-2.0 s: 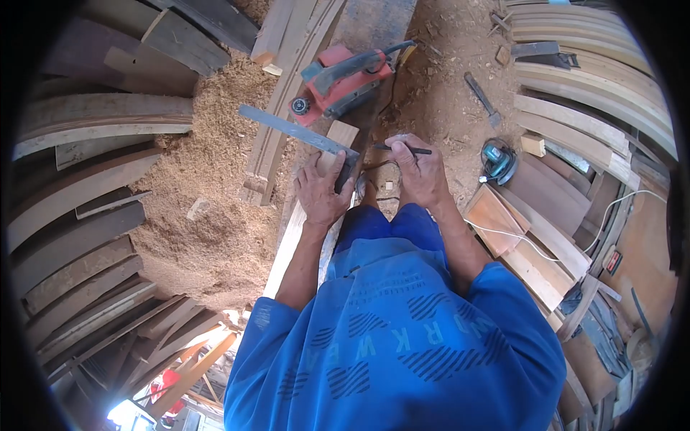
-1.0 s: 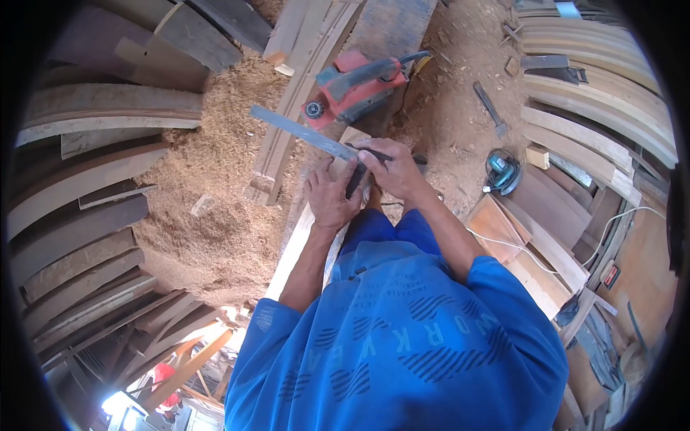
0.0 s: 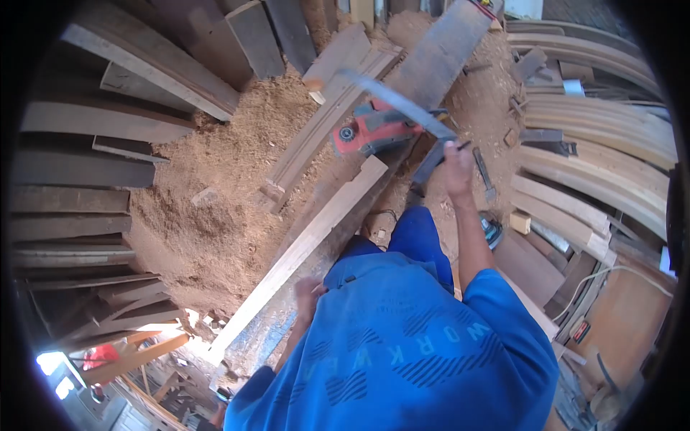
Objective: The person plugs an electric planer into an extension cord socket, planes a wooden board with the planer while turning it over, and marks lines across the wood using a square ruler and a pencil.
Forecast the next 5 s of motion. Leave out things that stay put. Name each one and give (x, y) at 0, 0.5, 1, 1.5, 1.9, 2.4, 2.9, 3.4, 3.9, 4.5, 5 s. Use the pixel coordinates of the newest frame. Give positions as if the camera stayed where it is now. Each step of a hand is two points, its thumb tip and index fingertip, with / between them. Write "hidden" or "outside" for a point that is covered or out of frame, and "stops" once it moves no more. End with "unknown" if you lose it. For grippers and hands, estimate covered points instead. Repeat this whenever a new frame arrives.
metal try square with black handle: (410, 109) (385, 36) (318, 31) (424, 32) (415, 63) (426, 75) (439, 81) (426, 103) (335, 200) (334, 178) (337, 175)
dark pencil: (461, 148) (440, 81) (371, 80) (398, 109) (418, 132) (422, 129) (433, 121) hidden hidden hidden hidden
long pale grooved wooden board: (299, 252) (280, 273) (157, 305) (192, 218) (292, 240) (307, 255) (307, 266) (303, 263) (303, 268) (304, 250) (304, 250)
left hand: (299, 279)/(304, 279) (244, 308)/(241, 306) (130, 336)/(123, 324) (200, 298)/(188, 264) (265, 287)/(278, 267) (284, 282)/(290, 273) (303, 290)/(281, 268) (290, 294)/(290, 260) (330, 243)/(317, 216) (355, 223)/(361, 197) (356, 221)/(362, 194)
right hand: (450, 142)/(443, 152) (433, 71)/(424, 73) (358, 45)/(356, 51) (428, 56)/(423, 58) (409, 99)/(415, 99) (424, 111)/(425, 114) (445, 116)/(441, 114) (465, 144)/(455, 139) (361, 225)/(365, 222) (357, 208)/(358, 206) (359, 205)/(360, 206)

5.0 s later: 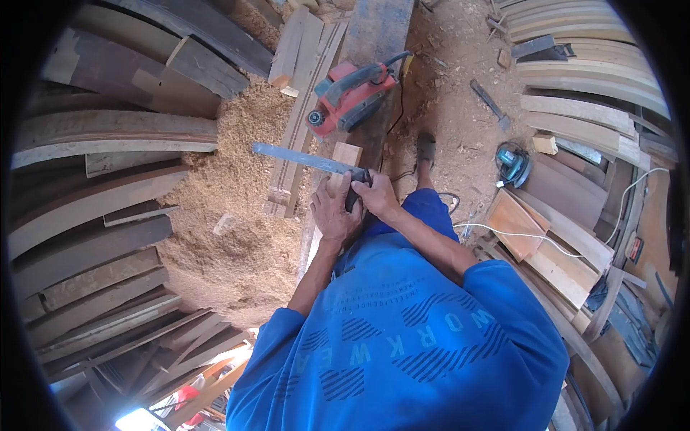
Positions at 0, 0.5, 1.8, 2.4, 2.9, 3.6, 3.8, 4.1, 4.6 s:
metal try square with black handle: (320, 163) (317, 162) (318, 165) (301, 161) (299, 160) (312, 165) (303, 152) (257, 134) (329, 181)
dark pencil: hidden (377, 171) hidden hidden hidden hidden hidden (307, 164) (345, 138)
long pale grooved wooden board: (315, 246) (315, 246) (315, 246) (313, 294) (310, 294) (318, 261) stops
left hand: (357, 201)/(350, 172) (357, 199)/(351, 172) (357, 215)/(338, 187) (323, 281)/(300, 266) (333, 282)/(292, 276) (316, 284)/(310, 264) (306, 256)/(297, 242) (306, 197)/(275, 156) (289, 198)/(282, 185)
right hand: (354, 184)/(357, 184) (367, 169)/(370, 173) (358, 180)/(359, 183) (343, 153)/(342, 157) (331, 149)/(337, 155) (357, 161)/(354, 169) (347, 159)/(344, 165) (284, 182)/(284, 170) (345, 157)/(331, 143)

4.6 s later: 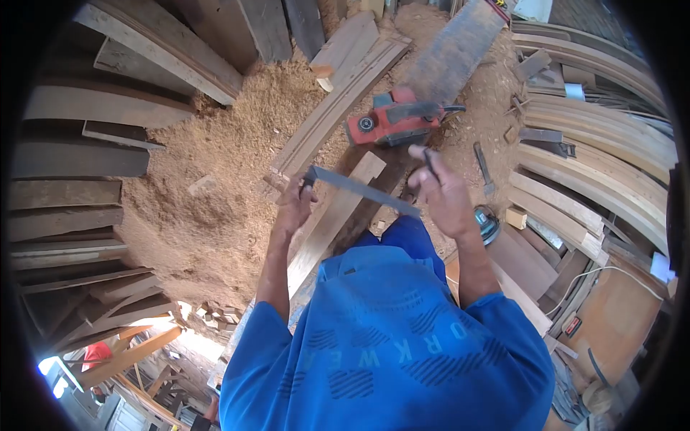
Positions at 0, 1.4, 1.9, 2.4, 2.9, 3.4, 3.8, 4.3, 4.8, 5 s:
metal try square with black handle: (356, 187) (368, 181) (368, 181) (369, 180) (377, 185) stops
dark pencil: (430, 164) hidden hidden hidden (390, 160) (383, 166) (382, 165) (381, 166) (389, 178) (404, 182)
left hand: (310, 188)/(307, 172) (352, 207)/(358, 173) stops
right hand: (424, 179)/(414, 162) (369, 188)/(369, 172) (369, 186)/(369, 172) (370, 187)/(369, 174) (388, 160)/(386, 156) (381, 165)/(380, 160) (379, 166)/(378, 161) (379, 168)/(377, 163) (379, 178)/(377, 171) (393, 181)/(394, 178)

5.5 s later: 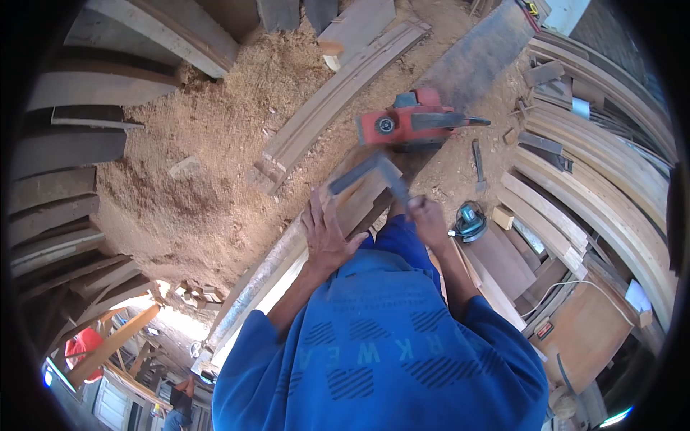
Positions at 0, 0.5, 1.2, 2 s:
metal try square with black handle: (397, 185) (497, 123) (492, 86) (481, 86)
dark pencil: (459, 185) (491, 167) (490, 94) (484, 54)
long pale grooved wooden board: (299, 265) (307, 262) (315, 257) (299, 276)
left hand: (354, 229)/(335, 196) (348, 239)/(342, 214) (344, 229)/(334, 210) (348, 231)/(327, 208)
right hand: (415, 200)/(411, 209) (494, 151)/(484, 158) (483, 97)/(484, 100) (481, 59)/(480, 49)

